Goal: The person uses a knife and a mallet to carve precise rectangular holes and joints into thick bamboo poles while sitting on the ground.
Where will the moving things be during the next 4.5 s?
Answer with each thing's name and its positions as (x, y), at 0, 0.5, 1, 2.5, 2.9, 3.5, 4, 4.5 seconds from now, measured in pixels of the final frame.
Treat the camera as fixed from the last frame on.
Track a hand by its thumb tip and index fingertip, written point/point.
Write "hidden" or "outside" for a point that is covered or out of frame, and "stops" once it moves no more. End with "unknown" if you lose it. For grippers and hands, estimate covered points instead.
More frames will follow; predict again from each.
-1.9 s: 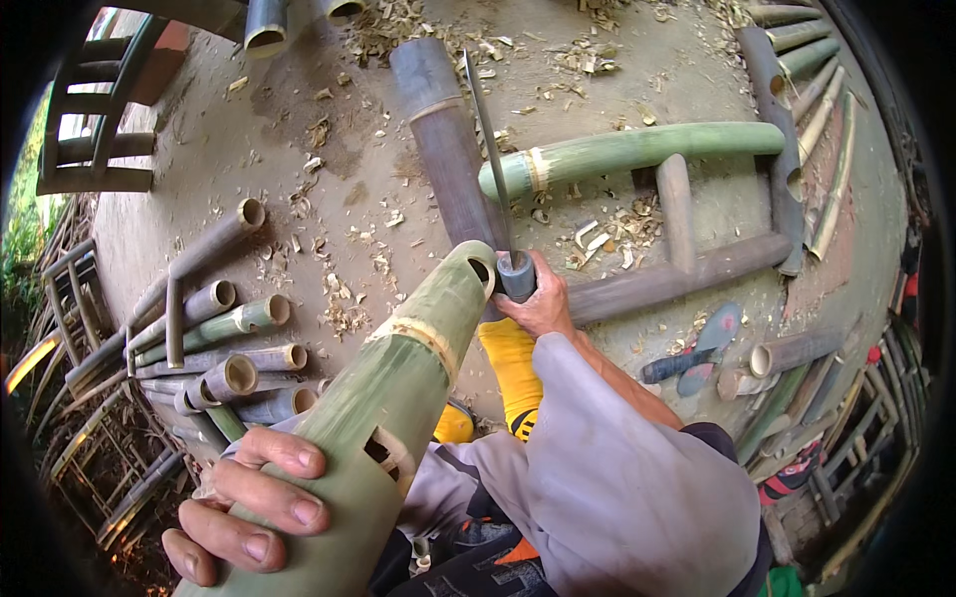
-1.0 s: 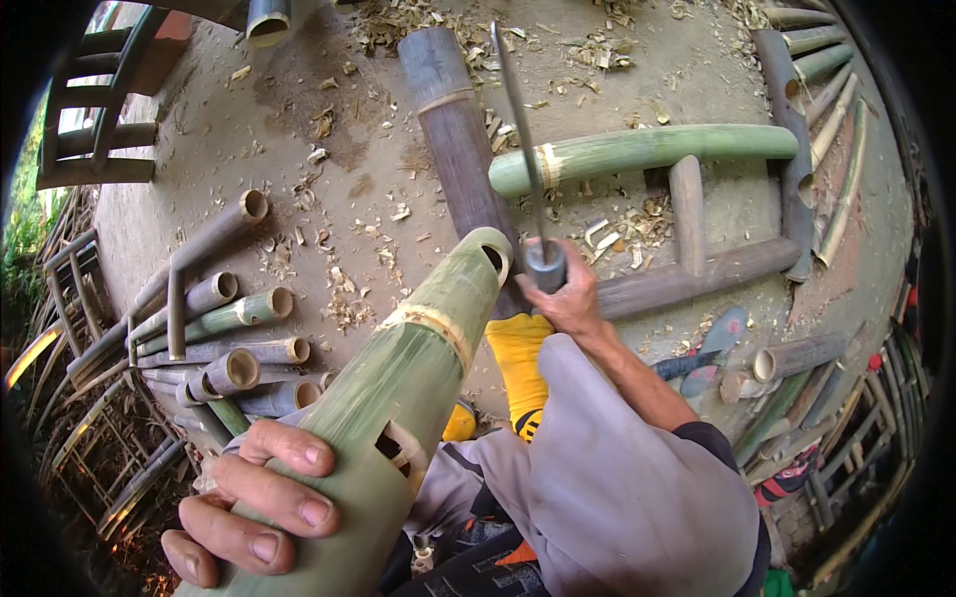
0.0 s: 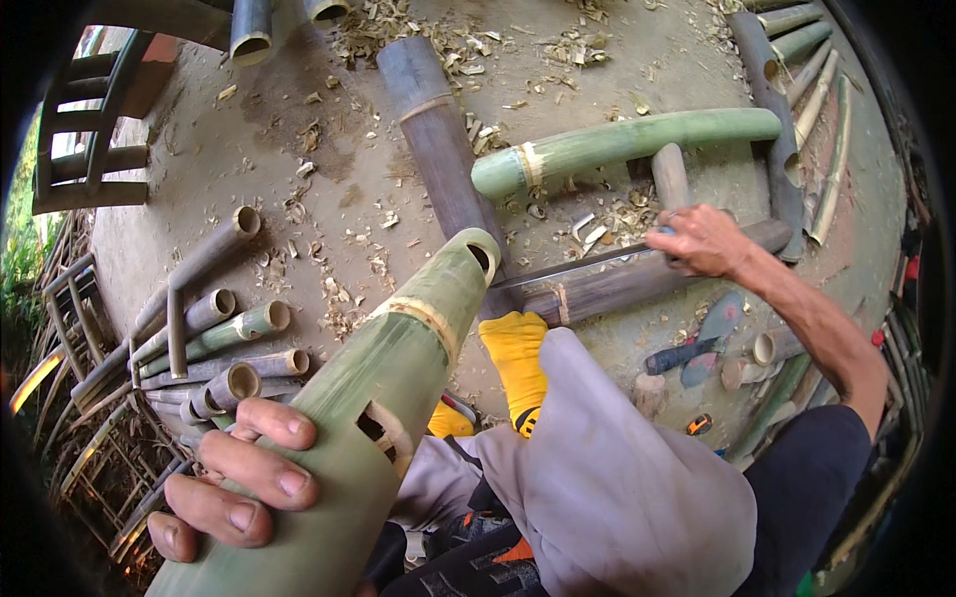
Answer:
green bamboo pole with cut holes: (363, 406) (360, 445) (278, 594) (493, 159) (526, 155) (495, 99) (416, 15) outside
long machete knife: (590, 263) (714, 264) (722, 173) (729, 196) stops
left hand: outside/(172, 539) outside/(158, 535) (353, 566)/(101, 458) (574, 321)/(583, 279) (589, 289)/(591, 269) (538, 251)/(562, 230) (488, 133)/(496, 138) (458, 97)/(453, 75)
right hand: (667, 252)/(656, 237) (701, 259)/(705, 226) (703, 242)/(735, 217) (605, 434)/(654, 406) (613, 452)/(662, 420) (567, 345)/(628, 289) (600, 318)/(625, 277) (599, 319)/(609, 291)

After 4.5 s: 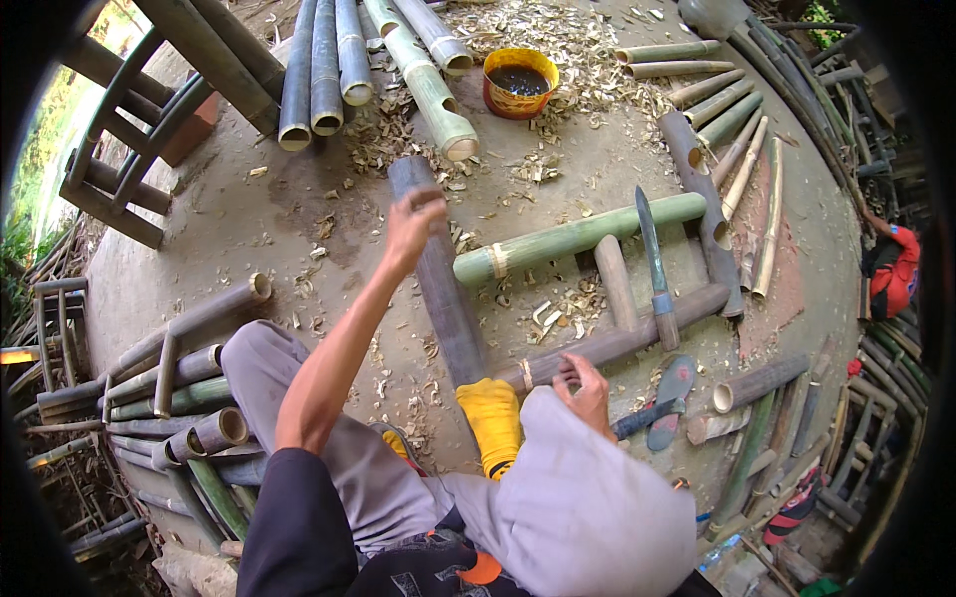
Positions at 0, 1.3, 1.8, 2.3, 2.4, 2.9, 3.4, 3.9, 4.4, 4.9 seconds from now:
long machete knife: (656, 266) (656, 266) (654, 267) (583, 148) (563, 114) (533, 129) (469, 256) (434, 249) (429, 270) (402, 318)
wooden log mallet: (628, 469) (628, 469) (628, 469) (628, 469) (625, 469) (615, 467) (610, 467) (589, 494) (609, 292) (493, 300)
left hand: (444, 205)/(441, 189) (448, 355)/(446, 347) (430, 363)/(428, 359) (422, 390)/(418, 387) (418, 393)/(416, 389) (459, 333)/(464, 307) (483, 335)/(475, 321) (432, 316)/(431, 309) (389, 296)/(377, 308) (364, 333)/(347, 339)
right hand: (557, 381)/(563, 356) (607, 503)/(672, 417) (657, 329)/(686, 308) (600, 202)/(617, 180) (583, 153)/(591, 132) (540, 185)/(571, 174) (612, 482)/(646, 469) (580, 532)/(608, 514) (608, 363)/(621, 310) (511, 354)/(520, 281)

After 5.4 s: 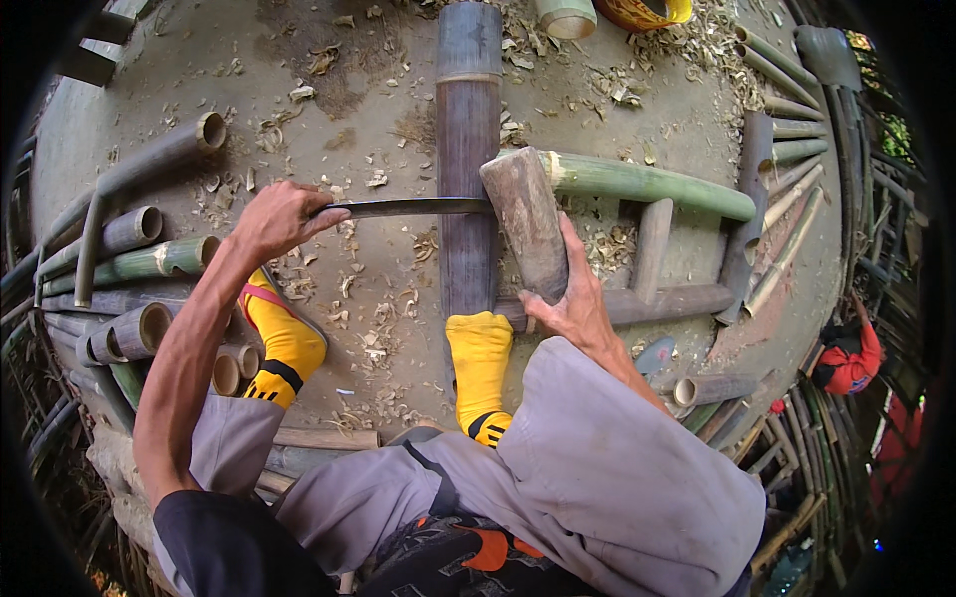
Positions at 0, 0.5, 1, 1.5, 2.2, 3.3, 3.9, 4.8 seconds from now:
long machete knife: (397, 207) (403, 203) (405, 204) (404, 208) (393, 236) (393, 284) (390, 272) (395, 263)
wooden log mallet: (527, 227) (604, 123) (636, 96) (562, 149) (569, 230) (535, 290) (516, 302) (436, 445)
left hand: (344, 216)/(316, 216) (349, 209)/(325, 208) (357, 212)/(328, 208) (354, 216)/(331, 211) (333, 287)/(327, 273) (319, 292)/(318, 275) (309, 278)/(316, 259) (313, 271)/(320, 252)
right hand: (531, 293)/(568, 213) (547, 196)/(653, 93) (535, 173)/(599, 66) (521, 237)/(550, 141) (559, 286)/(597, 206) (535, 345)/(574, 297) (553, 291)/(519, 265) (494, 409)/(451, 402)

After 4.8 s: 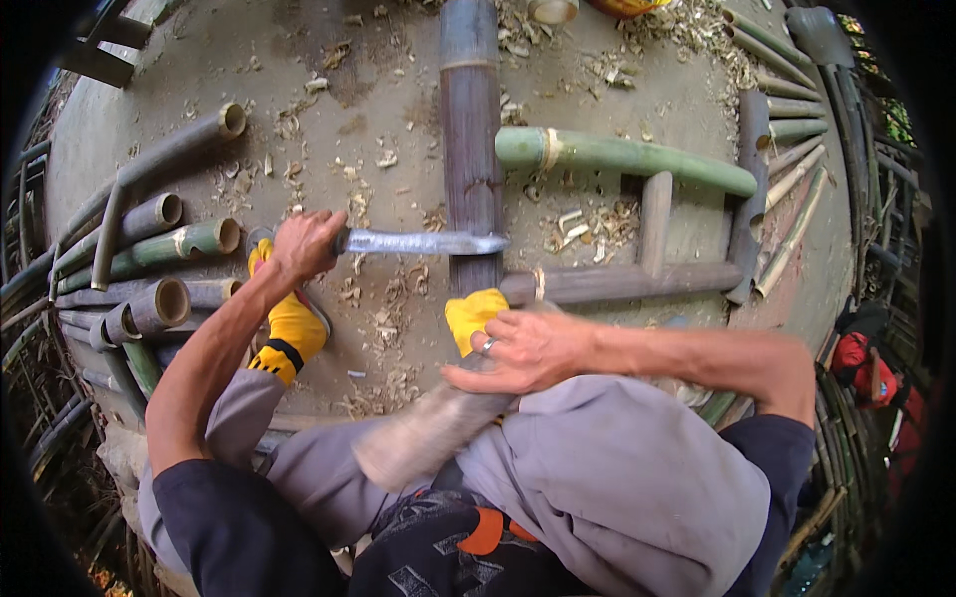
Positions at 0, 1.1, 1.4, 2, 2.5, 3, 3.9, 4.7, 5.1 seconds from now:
long machete knife: (406, 242) (412, 234) (384, 254) (397, 185) (395, 187) (397, 180) (398, 190) (402, 197) (399, 207)
wooden log mallet: (445, 418) (455, 401) (484, 263) (568, 212) (561, 213) (509, 92) (512, 177) (632, 35) (565, 162)
left hand: (327, 250)/(333, 232) (330, 235)/(340, 216) (337, 261)/(339, 235) (322, 212)/(315, 197) (321, 205)/(313, 193) (320, 200)/(320, 187) (328, 209)/(326, 194) (327, 223)/(325, 206) (333, 244)/(324, 233)
right hand: (503, 377)/(458, 364) (518, 338)/(483, 329) (535, 315)/(541, 250) (552, 277)/(610, 202) (555, 282)/(606, 201) (541, 167)/(547, 38) (529, 209)/(507, 108) (553, 104)/(636, 21) (559, 229)/(603, 158)

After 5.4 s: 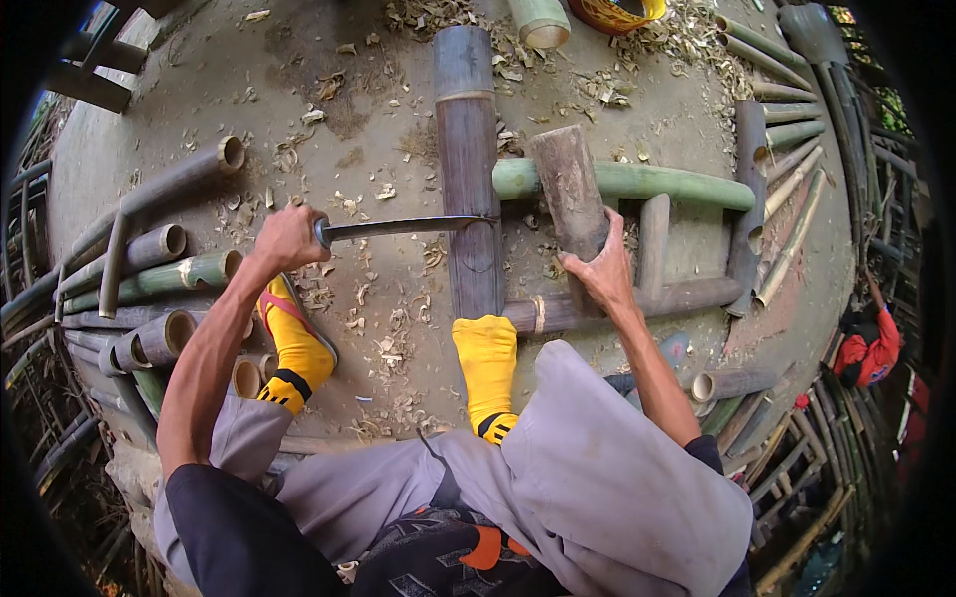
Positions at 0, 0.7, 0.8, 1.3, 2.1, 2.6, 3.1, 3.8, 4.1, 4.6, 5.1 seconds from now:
long machete knife: (394, 227) (409, 294) (408, 289) (409, 282) (407, 275) (413, 268) (407, 267) (398, 227) stops
wooden log mallet: (572, 206) (595, 261) (581, 263) (460, 424) (472, 324) (446, 354) (483, 298) (545, 239) (536, 233) (533, 232) (544, 213)
left hand: (326, 263)/(319, 246) (336, 302)/(335, 284) (335, 297)/(334, 281) (329, 278)/(334, 262) (330, 273)/(337, 256) (331, 265)/(339, 248) (333, 271)/(340, 250) (329, 250)/(323, 237) stops
right hand: (562, 256)/(604, 210) (582, 305)/(617, 258) (576, 318)/(609, 263) (532, 365)/(503, 349) (532, 317)/(503, 296) (514, 328)/(484, 310) (535, 311)/(516, 260) (544, 295)/(584, 220) (536, 287)/(572, 213) (534, 290)/(569, 216) (542, 276)/(589, 184)

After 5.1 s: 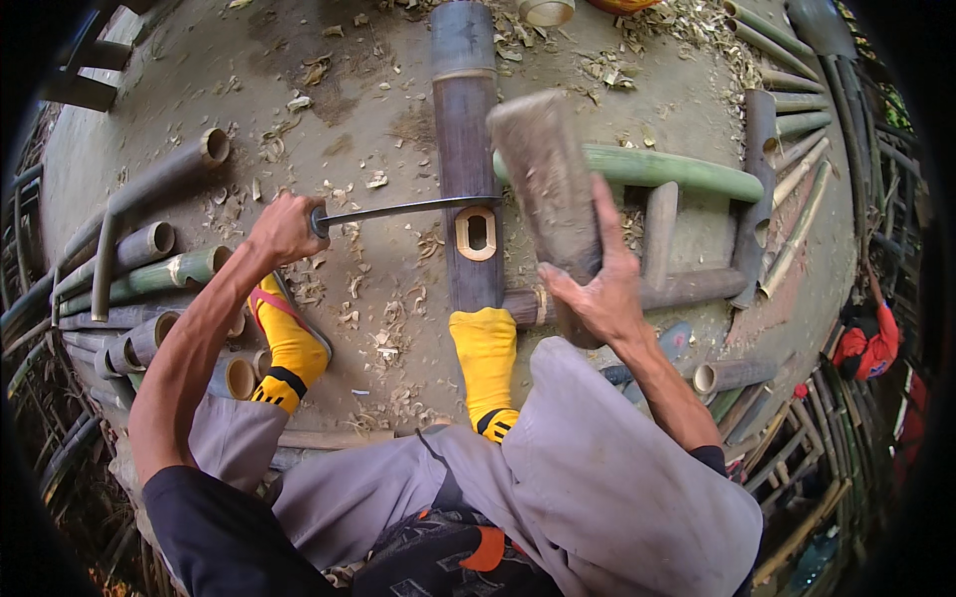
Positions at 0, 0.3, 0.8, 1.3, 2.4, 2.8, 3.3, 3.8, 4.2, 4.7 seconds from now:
long machete knife: (394, 209) (394, 207) (396, 209) (392, 213) (397, 225) (394, 231) (400, 237) (406, 258) (562, 4) hidden
wooden log mallet: (553, 201) (513, 200) (514, 193) (495, 190) (565, 102) (510, 191) (570, 192) (587, 244) (597, 233) (581, 235)
left hand: (317, 236)/(313, 224) (321, 231)/(315, 219) (325, 232)/(318, 221) (323, 240)/(318, 229) (325, 253)/(319, 241) (323, 262)/(318, 250) (351, 288)/(345, 265) (334, 276)/(331, 256) (511, 54)/(498, 28) outside
right hand: (548, 268)/(601, 173) (537, 263)/(530, 166) (539, 246)/(526, 145) (529, 247)/(508, 139) (523, 206)/(585, 56) (539, 271)/(559, 167) (562, 252)/(606, 204) (571, 281)/(613, 236) (576, 287)/(625, 252) (567, 290)/(618, 254)

